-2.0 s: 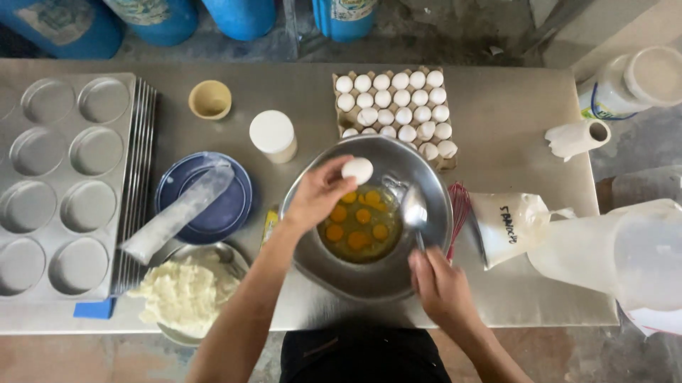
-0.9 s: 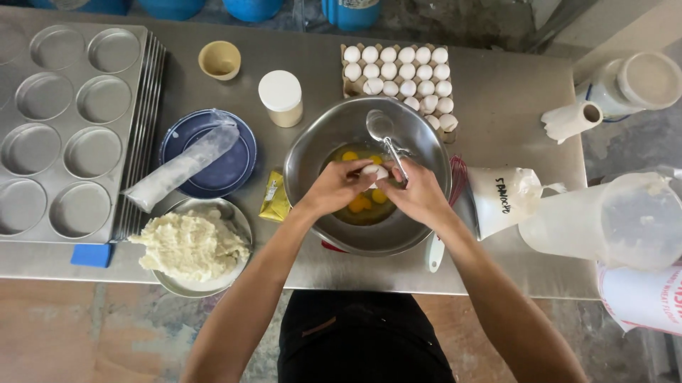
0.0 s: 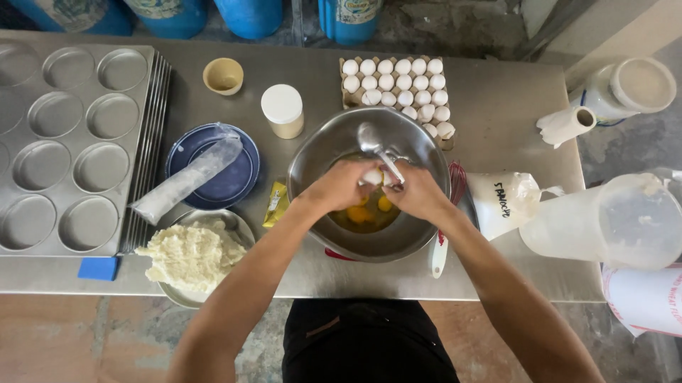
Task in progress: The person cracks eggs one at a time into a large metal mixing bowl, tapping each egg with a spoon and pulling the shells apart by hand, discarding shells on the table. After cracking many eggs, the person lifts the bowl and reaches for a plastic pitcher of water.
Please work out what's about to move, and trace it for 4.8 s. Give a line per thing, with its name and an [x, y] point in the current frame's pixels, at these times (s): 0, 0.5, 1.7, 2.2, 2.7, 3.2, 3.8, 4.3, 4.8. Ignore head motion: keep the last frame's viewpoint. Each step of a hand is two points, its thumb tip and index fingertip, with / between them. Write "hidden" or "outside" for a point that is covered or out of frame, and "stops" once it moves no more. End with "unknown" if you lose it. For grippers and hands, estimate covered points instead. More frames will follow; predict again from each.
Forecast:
metal spoon: [378, 151] [425, 74] [357, 56] [425, 149] [392, 201] [390, 199] [390, 187] [393, 171] [389, 170]
white egg: [378, 177] [398, 118] [362, 86] [354, 99] stops
left hand: [376, 188]/[384, 162] [404, 133]/[402, 102] [355, 90]/[352, 92] [317, 132]/[315, 129] [306, 170]/[306, 166] [306, 174]/[306, 171] [310, 177]/[310, 173] [333, 171]/[335, 168] [385, 145]/[378, 141]
right hand: [385, 189]/[386, 170] [411, 112]/[417, 117] [359, 90]/[376, 88] [442, 166]/[417, 184] [396, 212]/[386, 214] [392, 208]/[382, 210] [390, 201]/[381, 202] [395, 188]/[381, 193] [396, 187]/[380, 194]

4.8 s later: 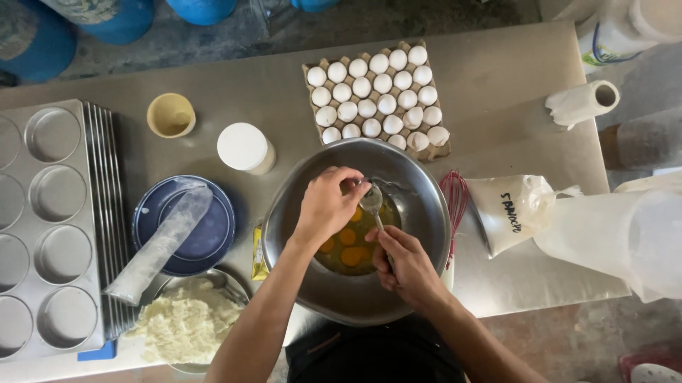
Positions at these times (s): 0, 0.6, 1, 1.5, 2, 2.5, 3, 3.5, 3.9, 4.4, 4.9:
metal spoon: [375, 212] [375, 211] [393, 205] [425, 197] [433, 194] [414, 201] [395, 203] [388, 225] [408, 242] [376, 211] [375, 192]
white egg: [331, 135] [331, 135] [331, 135] [331, 135] [336, 141] [332, 137] [331, 131] [325, 180] [352, 231] [359, 250] [367, 237]
left hand: [367, 185]/[359, 178] [343, 171]/[341, 172] [93, 50]/[89, 48] [356, 115]/[357, 112] [332, 150]/[338, 136] [338, 145]/[328, 137] [334, 135]/[323, 123] [326, 195]/[319, 171] [354, 241]/[347, 216] [361, 260]/[356, 233] [368, 242]/[368, 222]
right hand: [385, 231]/[369, 240] [387, 232]/[370, 241] [402, 233]/[385, 239] [432, 229]/[414, 231] [439, 225]/[420, 227] [422, 223]/[404, 226] [405, 233]/[402, 232] [404, 251]/[402, 250] [411, 280]/[407, 272] [376, 250]/[380, 233] [377, 242]/[384, 227]

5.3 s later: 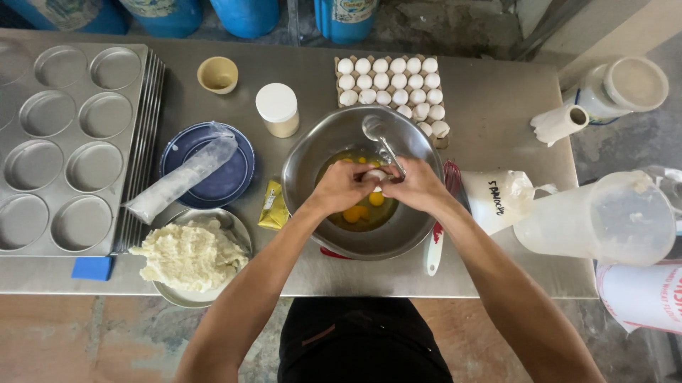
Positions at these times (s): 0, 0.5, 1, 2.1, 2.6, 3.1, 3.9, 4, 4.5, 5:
metal spoon: [384, 141] [383, 143] [399, 115] [443, 89] [472, 103] [384, 148] [388, 155] [391, 157] [386, 168] [384, 154]
white egg: [375, 178] [379, 178] [382, 154] [420, 103] [422, 108] stops
white egg: [346, 82] [346, 82] [346, 82] [344, 84] [345, 82] [354, 138] [365, 184] [367, 188] [372, 200] [376, 189]
left hand: [374, 182]/[377, 171] [374, 185]/[378, 171] [385, 167]/[385, 140] [352, 86]/[344, 84] [348, 85]/[339, 84] [345, 141]/[349, 131] [359, 190]/[365, 173] [360, 193]/[367, 178] [371, 203]/[374, 194] [365, 202]/[374, 184]
right hand: [384, 188]/[395, 180] [389, 188]/[403, 180] [394, 161]/[393, 153] [433, 110]/[437, 115] [473, 123]/[460, 141] [396, 179]/[398, 177] [391, 185]/[392, 188] [381, 187]/[385, 183] [375, 209]/[384, 198] [392, 197]/[403, 192]

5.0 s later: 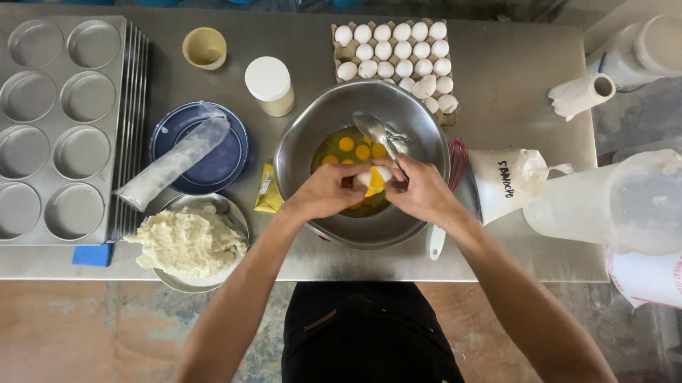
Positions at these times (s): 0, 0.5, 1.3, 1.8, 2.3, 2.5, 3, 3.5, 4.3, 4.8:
metal spoon: [382, 139] [395, 133] [398, 78] [399, 53] [439, 66] [392, 139] [429, 186] [375, 137] [373, 126] [365, 132]
white egg: [373, 178] [372, 168] [407, 61] [408, 74] [407, 68] stops
white egg: [343, 35] [343, 35] [348, 29] [346, 52] [348, 97] [355, 145] [358, 171] [362, 172] [369, 170] [373, 163]
left hand: [361, 191]/[371, 171] [377, 183]/[372, 154] [352, 29]/[352, 21] [345, 58]/[345, 39] [354, 99]/[340, 74] [348, 141]/[349, 132] [347, 169]/[351, 157] [350, 172]/[359, 159] [368, 170]/[375, 163] [359, 176]/[374, 155]
right hand: [390, 185]/[401, 179] [381, 175]/[393, 168] [400, 63]/[414, 56] [401, 79]/[411, 88] [438, 103]/[435, 109] [406, 168]/[404, 170] [404, 213]/[399, 208] [376, 170]/[384, 168] [377, 180]/[391, 170] [384, 174]/[393, 163]

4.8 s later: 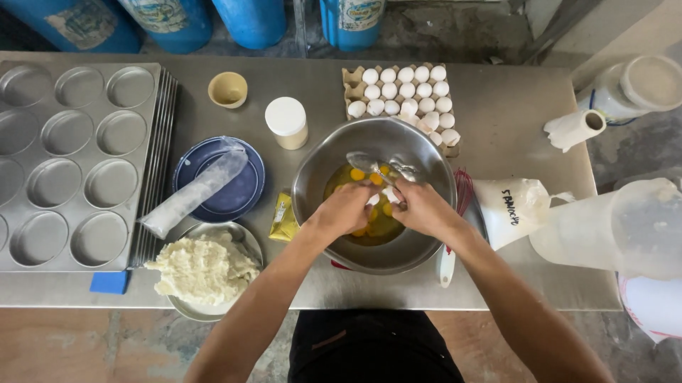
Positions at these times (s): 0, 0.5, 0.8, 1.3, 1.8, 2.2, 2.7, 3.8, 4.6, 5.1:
metal spoon: [374, 169] [417, 118] [436, 65] [409, 78] [426, 125] [377, 173] [404, 167] [379, 167] [406, 163] [412, 126]
white egg: [382, 197] [395, 165] [413, 103] [391, 110] stops
white egg: [372, 93] [372, 93] [372, 93] [372, 103] [365, 88] [367, 163] [369, 194] [380, 202] [388, 205] [422, 126]
left hand: [369, 210]/[383, 190] [401, 164]/[397, 127] [376, 81]/[374, 77] [373, 107]/[373, 103] [367, 100]/[359, 83] [365, 173]/[365, 155] [367, 203]/[370, 183] [377, 205]/[383, 196] [396, 218]/[401, 167] [375, 86]/[378, 74]
right hand: [392, 207]/[400, 197] [403, 158]/[409, 161] [412, 99]/[422, 105] [401, 106]/[405, 107] [435, 157]/[429, 169] [394, 204]/[396, 203] [405, 203]/[407, 212] [388, 213]/[405, 205] [390, 198]/[393, 196] [427, 121]/[441, 128]

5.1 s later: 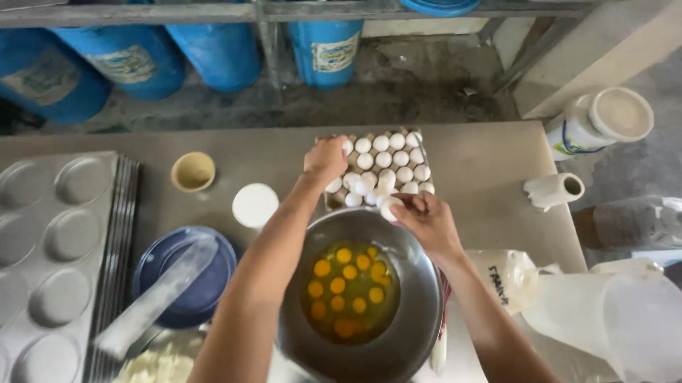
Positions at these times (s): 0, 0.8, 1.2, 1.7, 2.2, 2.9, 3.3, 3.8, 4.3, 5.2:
metal spoon: [380, 207] [385, 145] [368, 244] [374, 272] [383, 281] [368, 245] [358, 245] [355, 251] [377, 240] [379, 249]
white egg: [345, 147] [335, 158] [345, 222] [353, 264] [348, 270] [358, 281] [359, 279] [365, 282] [356, 282] [364, 289]
left hand: [342, 153]/[345, 138] [337, 171]/[330, 151] [339, 229]/[342, 210] [341, 269]/[344, 248] [344, 280]/[345, 258] [358, 292]/[359, 273] [358, 294]/[364, 274] [354, 298]/[367, 272] [365, 300]/[361, 275] [365, 157]/[360, 151]
right hand: [396, 205]/[411, 211] [387, 167]/[382, 177] [377, 274]/[377, 273] [379, 302]/[381, 302] [382, 319]/[381, 318] [364, 292]/[365, 273] [368, 293]/[382, 282] [379, 291]/[384, 281] [370, 281]/[373, 272] [361, 292]/[377, 289]

